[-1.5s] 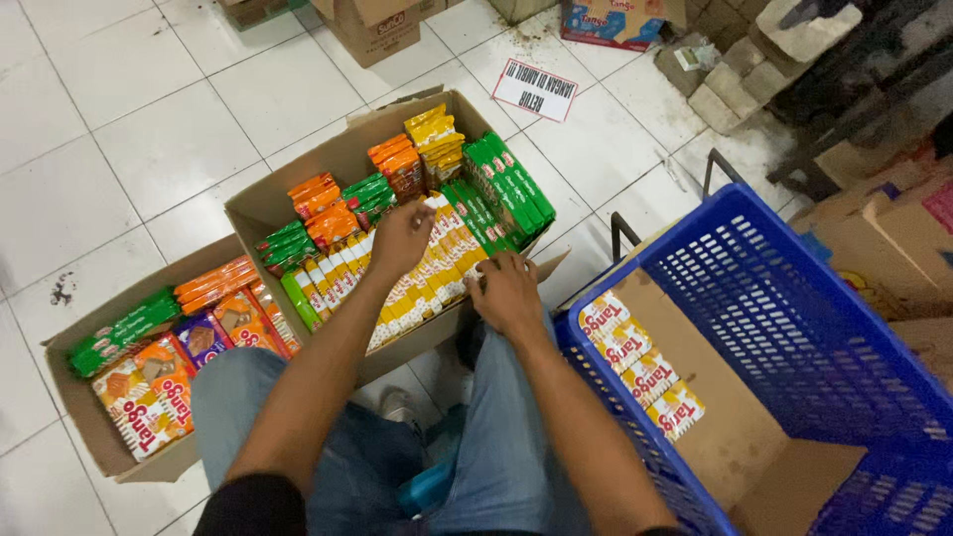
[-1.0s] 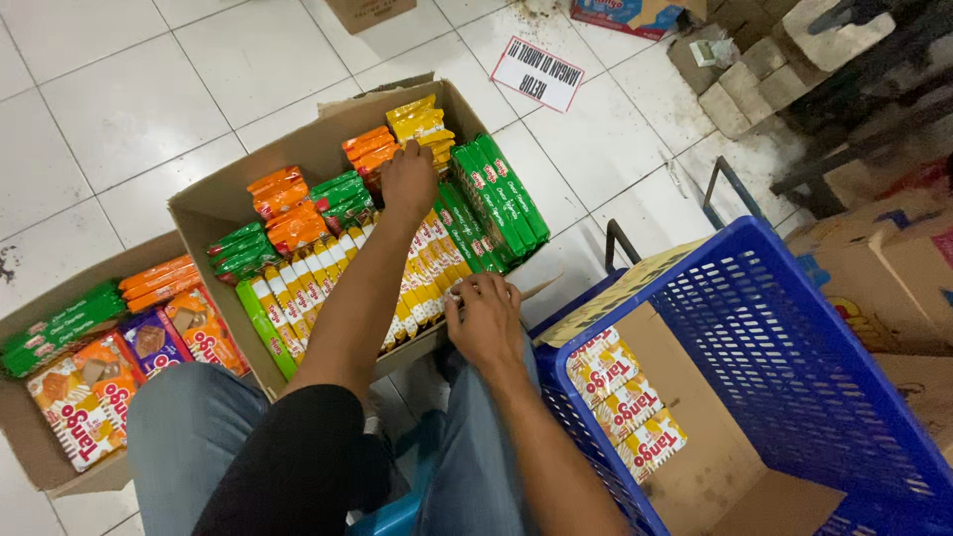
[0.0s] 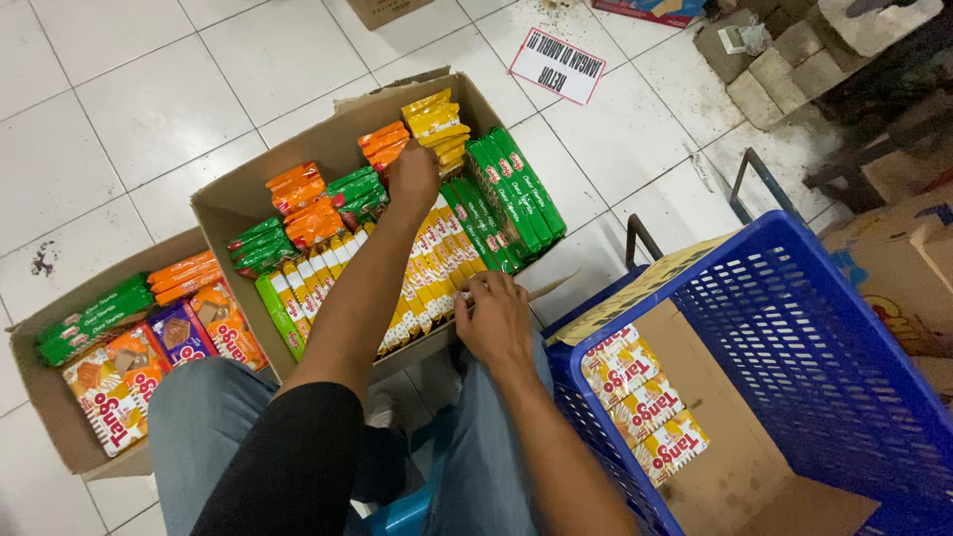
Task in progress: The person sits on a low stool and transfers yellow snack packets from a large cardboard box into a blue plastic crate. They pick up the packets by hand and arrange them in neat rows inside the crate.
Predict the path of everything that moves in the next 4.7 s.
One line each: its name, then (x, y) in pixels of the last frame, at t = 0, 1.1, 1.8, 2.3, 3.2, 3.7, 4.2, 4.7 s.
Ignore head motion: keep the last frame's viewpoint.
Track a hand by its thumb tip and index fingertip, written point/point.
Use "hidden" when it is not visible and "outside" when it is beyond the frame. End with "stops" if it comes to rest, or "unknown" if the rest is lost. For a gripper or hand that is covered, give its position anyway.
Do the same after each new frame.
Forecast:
small stack of yellow Tango packets: (430, 112) (448, 96) (382, 71) (687, 422) (705, 503) (697, 501) (685, 490) (695, 489)
left hand: (430, 163)/(431, 170) (421, 95)/(428, 98) outside (695, 339)/(700, 330) (659, 434)/(658, 418) (659, 426)/(658, 415) (662, 431)/(637, 417) (642, 422)/(639, 414)
right hand: (458, 299)/(464, 293) (461, 291)/(462, 285) (464, 300)/(472, 280) (675, 446)/(777, 380) (716, 499)/(727, 504) (686, 496)/(708, 501) (664, 499)/(695, 505) (738, 400)/(743, 405)

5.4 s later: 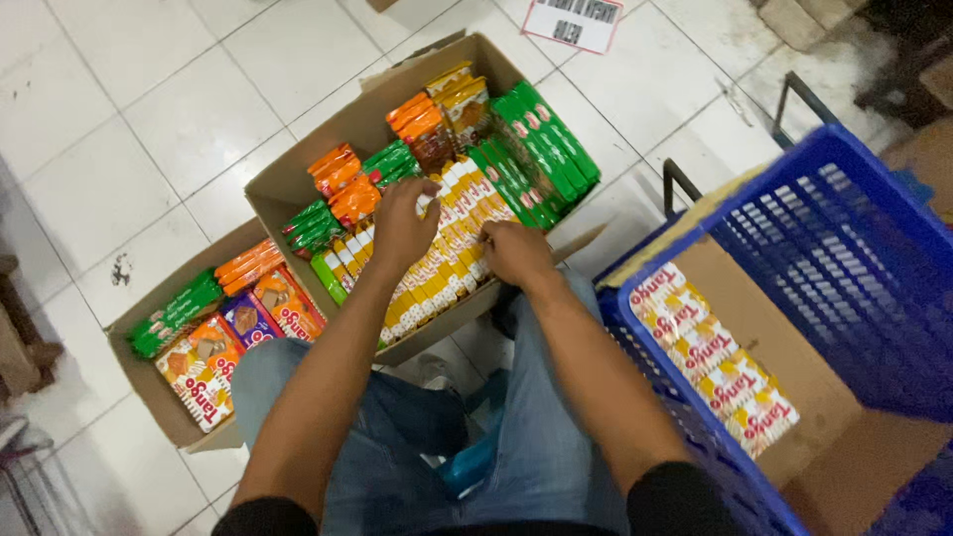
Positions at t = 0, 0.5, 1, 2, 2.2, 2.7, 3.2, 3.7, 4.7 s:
yellow Tango wafer packet: (466, 103) (477, 80) (478, 80) (726, 266) (814, 281) (687, 335) (676, 327) (685, 332) (685, 320)
left hand: (434, 205)/(437, 194) (477, 103)/(463, 88) (479, 100)/(463, 90) (658, 294)/(636, 258) (705, 304)/(694, 285) (703, 317)/(693, 306) (697, 314)/(694, 304) (696, 315)/(686, 306) (470, 307)/(474, 292)
right hand: (488, 245)/(485, 244) (487, 225)/(493, 225) (485, 223)/(493, 223) (720, 262)/(722, 254) (813, 277)/(816, 265) (681, 338)/(696, 334) (658, 348)/(680, 341) (697, 340)/(708, 347) (493, 277)/(498, 258)

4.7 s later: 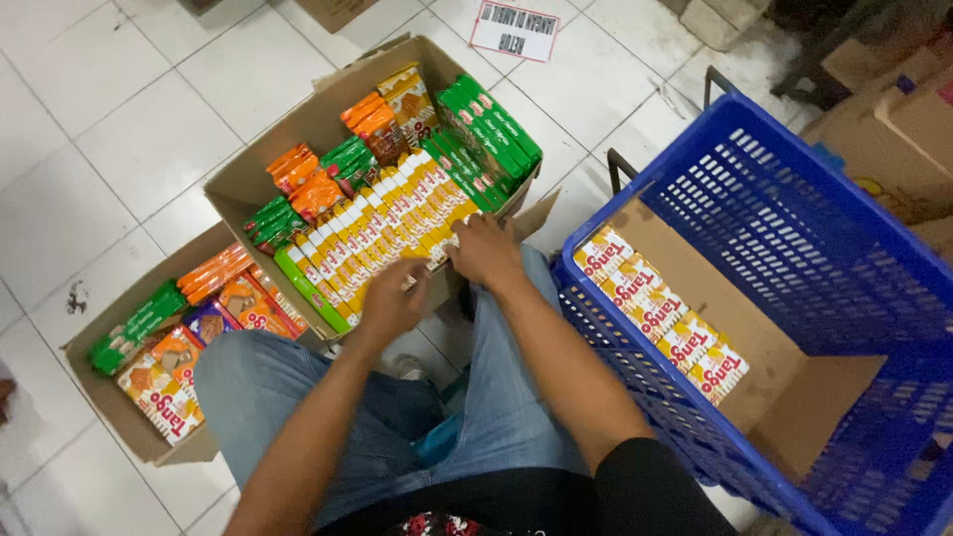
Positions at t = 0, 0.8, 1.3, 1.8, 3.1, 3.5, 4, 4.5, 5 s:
yellow Tango wafer packet: (408, 101) (408, 101) (408, 84) (362, 76) (703, 305) (662, 301) (660, 294) (697, 301) (770, 294)
left hand: (428, 276)/(430, 262) (408, 117)/(403, 86) (423, 99)/(419, 86) (337, 78)/(313, 74) (655, 327)/(642, 288) (593, 300)/(589, 322) (606, 339)/(592, 319) (646, 352)/(638, 306) (660, 352)/(676, 334)
right hand: (448, 249)/(453, 233) (453, 218)/(462, 213) (453, 208)/(461, 205) (454, 210)/(460, 208) (803, 297)/(806, 300) (760, 287)/(756, 291) (741, 282)/(734, 288) (823, 293)/(773, 285) (797, 273)/(805, 279)

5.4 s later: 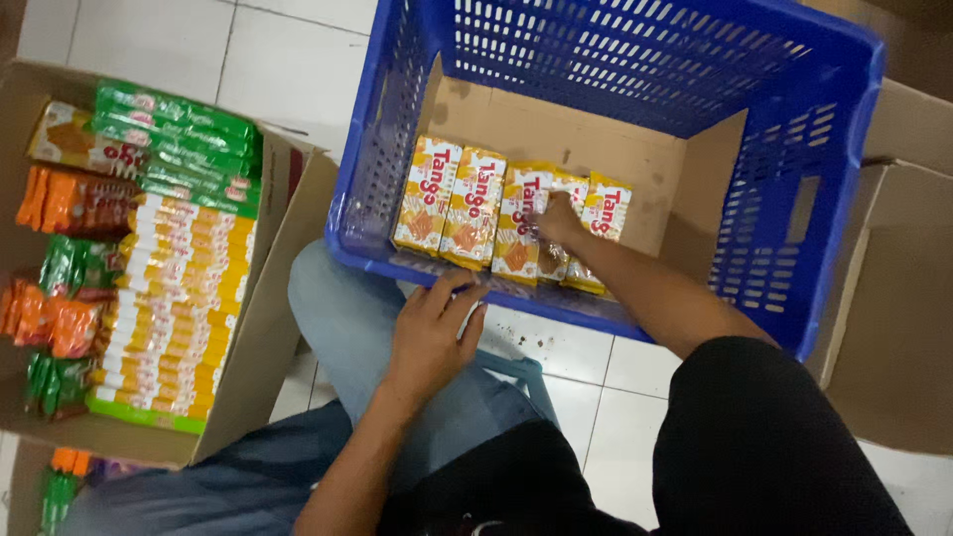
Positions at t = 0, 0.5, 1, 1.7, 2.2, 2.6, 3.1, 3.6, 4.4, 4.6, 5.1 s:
yellow Tango wafer packet: (523, 220) (511, 217) (511, 219) (499, 214) stops
yellow Tango wafer packet: (89, 140) (89, 140) (89, 140) (89, 140) (89, 140) (74, 129) (53, 124) outside (262, 367) (288, 365) (294, 390)
left hand: (484, 304)/(489, 287) (480, 296)/(484, 281) (476, 316)/(478, 293) (280, 410)/(278, 391) (10, 214)/(8, 206) (45, 130)/outside (9, 122)/outside outside (146, 464)/(171, 465) (172, 448)/(191, 454) (165, 470)/(201, 489)
right hand: (520, 218)/(548, 199) (512, 238)/(533, 209) (537, 241)/(541, 240) (188, 319)/(158, 304) (155, 326)/(165, 293) (146, 293)/(156, 279) (161, 280)/(164, 279) (161, 282)/(157, 269) (331, 305)/(329, 306) (361, 298)/(355, 313) (360, 326)/(368, 340)

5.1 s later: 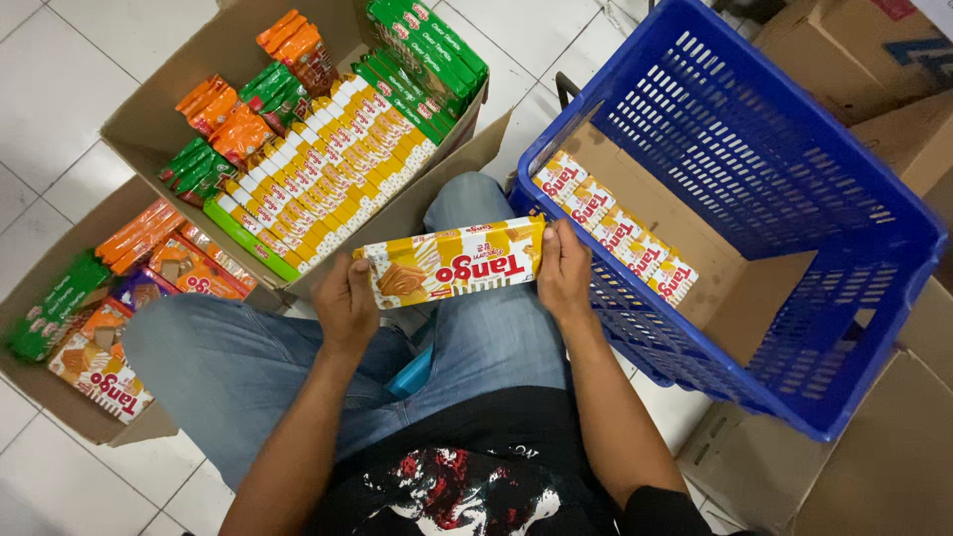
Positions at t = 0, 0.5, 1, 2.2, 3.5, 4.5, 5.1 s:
yellow Tango wafer packet: (451, 262) (443, 266) (454, 271) (753, 189) (643, 270) (640, 261) (640, 261)
left hand: (356, 257)/(359, 292) (335, 246)/(350, 275) (349, 248)/(364, 270) (653, 203)/(653, 222) (632, 230)/(623, 231) (630, 236)/(622, 237) (532, 260)/(538, 243)
right hand: (554, 229)/(543, 247) (541, 234)/(540, 255) (559, 223)/(534, 252) (794, 195)/(790, 177) (640, 287)/(655, 273) (693, 284)/(681, 261) (699, 187)/(682, 175)

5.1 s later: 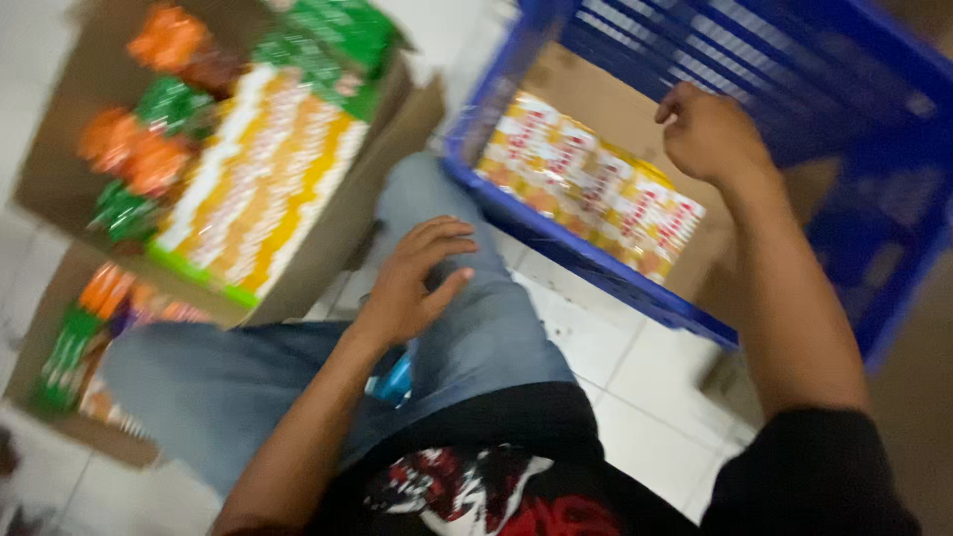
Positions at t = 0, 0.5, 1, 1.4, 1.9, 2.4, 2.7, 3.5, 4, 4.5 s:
bunch of yellow Tango packets: (313, 104) (313, 104) (313, 104) (313, 104) (265, 106) (238, 76) (272, 131) (778, 168) (723, 254) (688, 287)
left hand: (472, 273)/(477, 251) (255, 286)/(256, 280) (233, 257)/(233, 242) (250, 251)/(243, 225) (249, 254)/(241, 228) (233, 254)/(220, 227) (226, 222)/(166, 152) (660, 262)/(645, 233) (656, 258)/(643, 230) (648, 261)/(642, 230)
right hand: (682, 132)/(662, 117) (275, 209)/(265, 205) (263, 95)/(216, 64) (265, 85)/(228, 72) (223, 114)/(207, 69) (210, 75)/outside (232, 64)/outside (785, 164)/(837, 122) (745, 234)/(774, 238) (727, 268)/(727, 272)

